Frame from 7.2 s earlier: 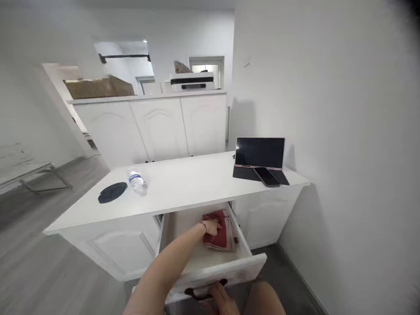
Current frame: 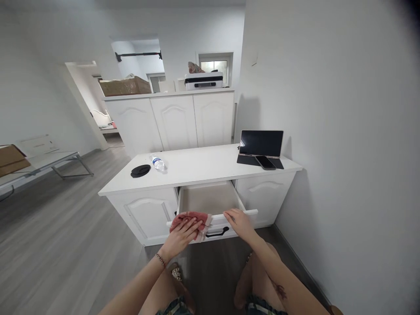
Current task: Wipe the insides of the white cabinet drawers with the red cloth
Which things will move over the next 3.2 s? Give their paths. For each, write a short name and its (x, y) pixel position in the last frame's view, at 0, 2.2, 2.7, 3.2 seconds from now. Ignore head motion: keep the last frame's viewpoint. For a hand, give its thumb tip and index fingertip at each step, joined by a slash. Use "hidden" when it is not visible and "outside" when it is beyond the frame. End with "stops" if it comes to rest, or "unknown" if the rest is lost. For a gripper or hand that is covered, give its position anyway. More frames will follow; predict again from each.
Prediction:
red patterned cloth: (191, 224) hidden hidden (203, 247)
white drawer with black handle: (211, 212) (206, 193) stops
right hand: (225, 212)/(222, 215) (207, 203)/(205, 202) (205, 197)/(204, 195) (219, 229)/(214, 227)

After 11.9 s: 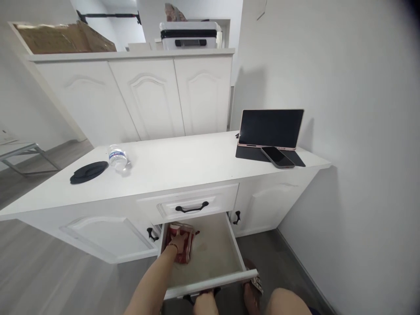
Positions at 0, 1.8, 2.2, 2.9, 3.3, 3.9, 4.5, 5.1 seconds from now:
red patterned cloth: hidden hidden (205, 257) (179, 286) (158, 308) (205, 296) (230, 292) (220, 289)
white drawer with black handle: hidden (197, 259) (199, 262) (197, 274) (201, 264) (197, 267) stops

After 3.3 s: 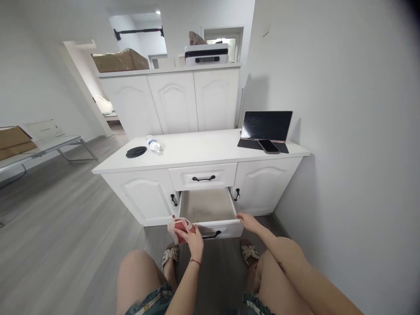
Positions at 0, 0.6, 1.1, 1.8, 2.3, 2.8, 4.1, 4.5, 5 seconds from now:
red patterned cloth: (181, 230) (210, 228) (226, 232) (220, 238) (202, 236) (182, 233) (205, 224) (178, 229) (162, 239)
left hand: (193, 226)/(180, 222) (222, 228)/(210, 218) (239, 247)/(238, 228) (223, 251)/(229, 242) unknown
right hand: (241, 218)/(235, 218) (238, 212)/(239, 220) (240, 210)/(239, 219) (239, 211)/(239, 220) (238, 211)/(239, 220) (238, 211)/(239, 220) (238, 211)/(239, 217) (220, 235)/(218, 234) (208, 237)/(207, 238)

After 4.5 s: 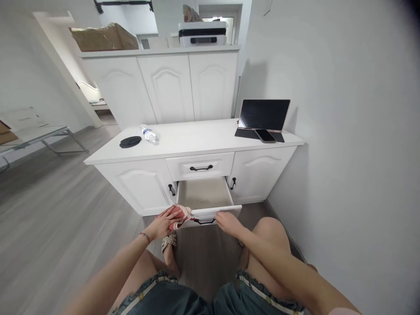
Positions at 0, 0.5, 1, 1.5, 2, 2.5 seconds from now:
red patterned cloth: (177, 216) (162, 226) (172, 218) (181, 212) (188, 209) (185, 209)
white drawer with black handle: (203, 203) (204, 203) (202, 195) (201, 190) (201, 188) (200, 186)
left hand: (171, 229)/(182, 219) (161, 213)/(167, 212) unknown
right hand: (218, 220)/(215, 219) (206, 223)/(205, 223) (205, 206)/(205, 205) (204, 197)/(204, 196) (203, 193)/(203, 192) (204, 194)/(202, 186)

